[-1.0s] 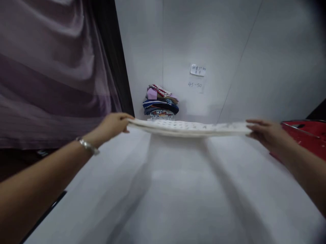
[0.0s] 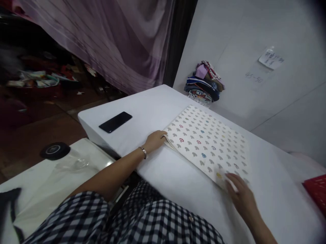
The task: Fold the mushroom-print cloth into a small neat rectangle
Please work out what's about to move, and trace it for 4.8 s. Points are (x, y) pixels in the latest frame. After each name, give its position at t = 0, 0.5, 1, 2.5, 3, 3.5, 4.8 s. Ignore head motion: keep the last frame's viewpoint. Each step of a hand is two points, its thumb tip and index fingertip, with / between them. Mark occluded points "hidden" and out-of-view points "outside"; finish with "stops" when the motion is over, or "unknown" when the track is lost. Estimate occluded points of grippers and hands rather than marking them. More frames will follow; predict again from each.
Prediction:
left hand: (164, 137)/(167, 134) (166, 134)/(168, 131) (179, 153)/(179, 154) (181, 155)/(182, 157) (179, 167)/(181, 163) (185, 158)/(185, 159) (187, 159)/(187, 159)
right hand: (227, 183)/(225, 177) (185, 151)/(182, 150) (187, 149)/(187, 148) (190, 160)/(184, 156) (189, 158)/(186, 157) (189, 156)/(187, 159) (192, 154)/(189, 155)

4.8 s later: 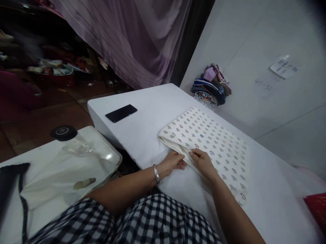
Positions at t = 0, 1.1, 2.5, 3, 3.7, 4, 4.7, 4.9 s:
left hand: (186, 156)/(186, 157) (186, 156)/(185, 157) (185, 157)/(185, 158) (172, 142)/(172, 140) (156, 135)/(160, 131) (156, 134)/(160, 132) (152, 135)/(157, 135) (151, 135)/(155, 135)
right hand: (191, 152)/(188, 153) (189, 156)/(187, 157) (186, 160)/(183, 156) (188, 159)/(184, 157) (182, 161)/(179, 158) (183, 161)/(179, 159) (181, 161)/(177, 157) (180, 162)/(176, 159)

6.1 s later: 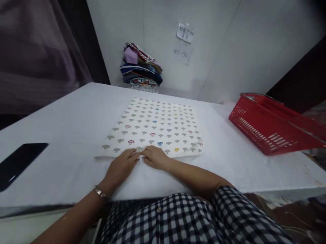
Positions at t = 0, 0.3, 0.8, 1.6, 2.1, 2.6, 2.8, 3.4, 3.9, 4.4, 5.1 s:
left hand: (137, 159)/(142, 153) (138, 157)/(140, 156) (138, 156)/(139, 155) (138, 156)/(139, 154) (138, 155)/(139, 153) (138, 155)/(139, 154) (138, 156)/(139, 155) (139, 156)/(140, 155) (139, 157)/(140, 157) (140, 154)/(139, 156) (140, 153)/(140, 155)
right hand: (144, 159)/(140, 155) (144, 157)/(140, 155) (188, 157)/(183, 151) (202, 154)/(197, 150) (203, 150)/(198, 150) (203, 151)/(198, 149) (207, 149)/(201, 147) (200, 156)/(194, 152) (201, 154)/(194, 150) (184, 163)/(179, 161) (174, 157)/(173, 157)

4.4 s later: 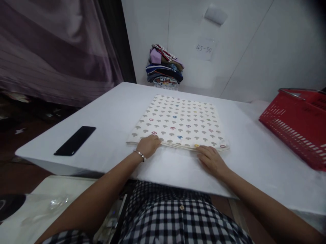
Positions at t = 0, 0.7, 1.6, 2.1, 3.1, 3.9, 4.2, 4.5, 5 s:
left hand: (161, 144)/(159, 146) (161, 143)/(160, 144) (159, 146)/(160, 146) (161, 147)/(160, 147) (160, 147)/(161, 146) (183, 163)/(183, 159) (185, 151)/(188, 151) stops
right hand: (202, 158)/(197, 156) (192, 151)/(190, 151) (191, 156)/(190, 155) (189, 152)/(187, 154) (191, 157)/(188, 157) (190, 156)/(187, 155) (190, 155)/(187, 156) (191, 156)/(186, 152) (192, 150)/(189, 149)

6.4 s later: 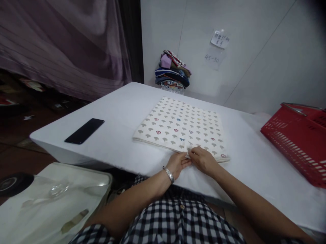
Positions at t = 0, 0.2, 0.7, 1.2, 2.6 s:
left hand: (188, 153)/(190, 152) (187, 152)/(189, 151) (187, 152)/(188, 151) (188, 155)/(191, 154) (167, 146)/(168, 145)
right hand: (191, 157)/(190, 158) (197, 160)/(192, 153) (228, 164)/(222, 156) (227, 169)/(219, 158) (197, 162)/(191, 158)

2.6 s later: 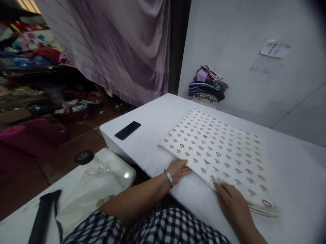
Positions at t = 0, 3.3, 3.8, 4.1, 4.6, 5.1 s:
cream mushroom-print cloth: (216, 147) (204, 140) (205, 140) (206, 139) (201, 143) (201, 142)
left hand: (188, 161)/(189, 161) (232, 133)/(227, 136) (240, 138)/(239, 137) (241, 137)/(242, 137) (227, 134)/(229, 133) (213, 131)/(211, 126)
right hand: (220, 193)/(214, 185) (241, 140)/(247, 130) (243, 137)/(241, 135) (242, 140)/(240, 135) (263, 135)/(263, 133) (265, 137)/(265, 136)

